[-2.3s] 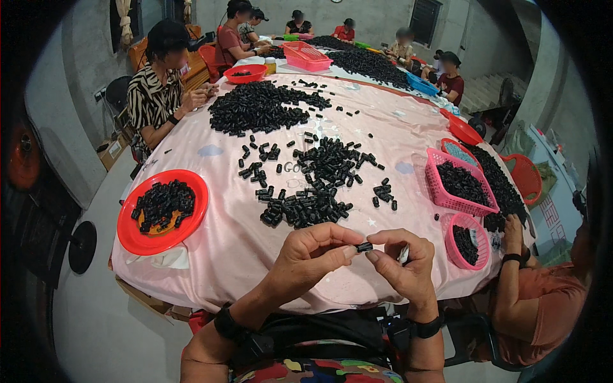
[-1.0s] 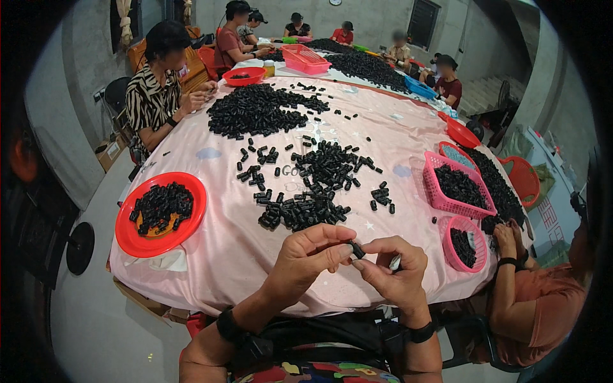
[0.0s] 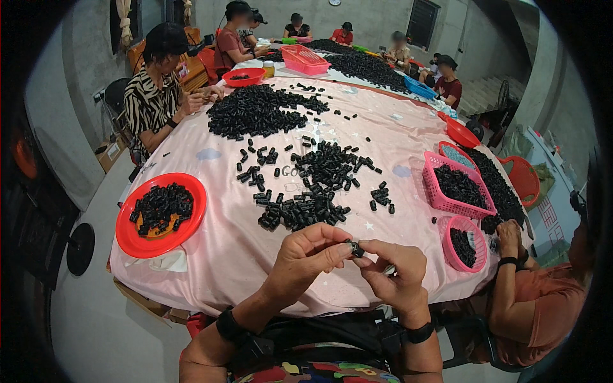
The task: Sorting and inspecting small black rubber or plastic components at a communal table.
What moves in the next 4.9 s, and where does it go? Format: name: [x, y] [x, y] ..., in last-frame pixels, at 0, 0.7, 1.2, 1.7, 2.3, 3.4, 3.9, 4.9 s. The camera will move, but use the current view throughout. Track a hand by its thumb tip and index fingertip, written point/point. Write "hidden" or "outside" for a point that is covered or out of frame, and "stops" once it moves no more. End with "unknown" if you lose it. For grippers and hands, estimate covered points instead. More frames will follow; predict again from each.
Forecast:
small metal trimming knife: [390, 269] [393, 263] [394, 260] [398, 255] [397, 256] [393, 258] [399, 258] [391, 263]
left hand: [346, 249]/[351, 239] [349, 253]/[355, 249] [351, 255]/[359, 256] [348, 255]/[360, 254] [349, 262]/[360, 254] [350, 251]/[359, 264] [350, 260]/[364, 267] [350, 260]/[363, 268]
right hand: [359, 262]/[364, 243] [367, 260]/[363, 243] [365, 257]/[361, 244] [372, 251]/[366, 240] [369, 254]/[364, 243] [367, 256]/[364, 245] [373, 254]/[368, 245] [367, 263]/[359, 255]

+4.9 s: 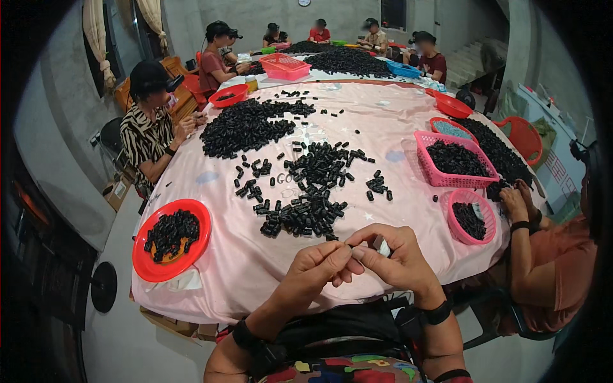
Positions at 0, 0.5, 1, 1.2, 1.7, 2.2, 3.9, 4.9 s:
small black cylindrical component: [351, 249] [347, 234] hidden hidden hidden hidden hidden hidden
small metal trimming knife: [384, 248] [388, 236] [391, 230] [393, 230] [392, 233] [386, 236] [387, 246] [392, 243]
left hand: [344, 251]/[360, 256] [337, 237]/[349, 238] [174, 213]/[181, 209] [184, 206]/[191, 202] [283, 228]/[277, 219] [275, 228]/[273, 221] [341, 249]/[351, 246] [341, 248]/[356, 239]
right hand: [359, 251]/[352, 245] [363, 236]/[357, 226] [368, 228]/[365, 222] [368, 228]/[365, 224] [367, 230]/[364, 228] [361, 236]/[359, 231] [359, 249]/[351, 240] [362, 245]/[364, 236]

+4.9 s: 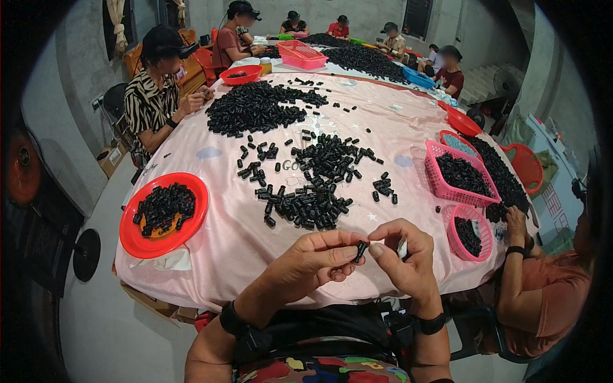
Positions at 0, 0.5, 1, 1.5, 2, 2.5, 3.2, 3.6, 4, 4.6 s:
small metal trimming knife: [402, 249] [376, 251] [377, 252] [377, 252] [376, 252] [372, 255] [375, 252] [375, 251] [391, 252] [395, 254]
right hand: [372, 248]/[375, 239] [348, 277]/[370, 253] [348, 278]/[380, 256] [348, 276]/[380, 254] [347, 276]/[380, 255] [346, 277]/[380, 257] [348, 274]/[382, 256] [347, 274]/[381, 254] [360, 261]/[377, 241] [363, 253]/[371, 239]

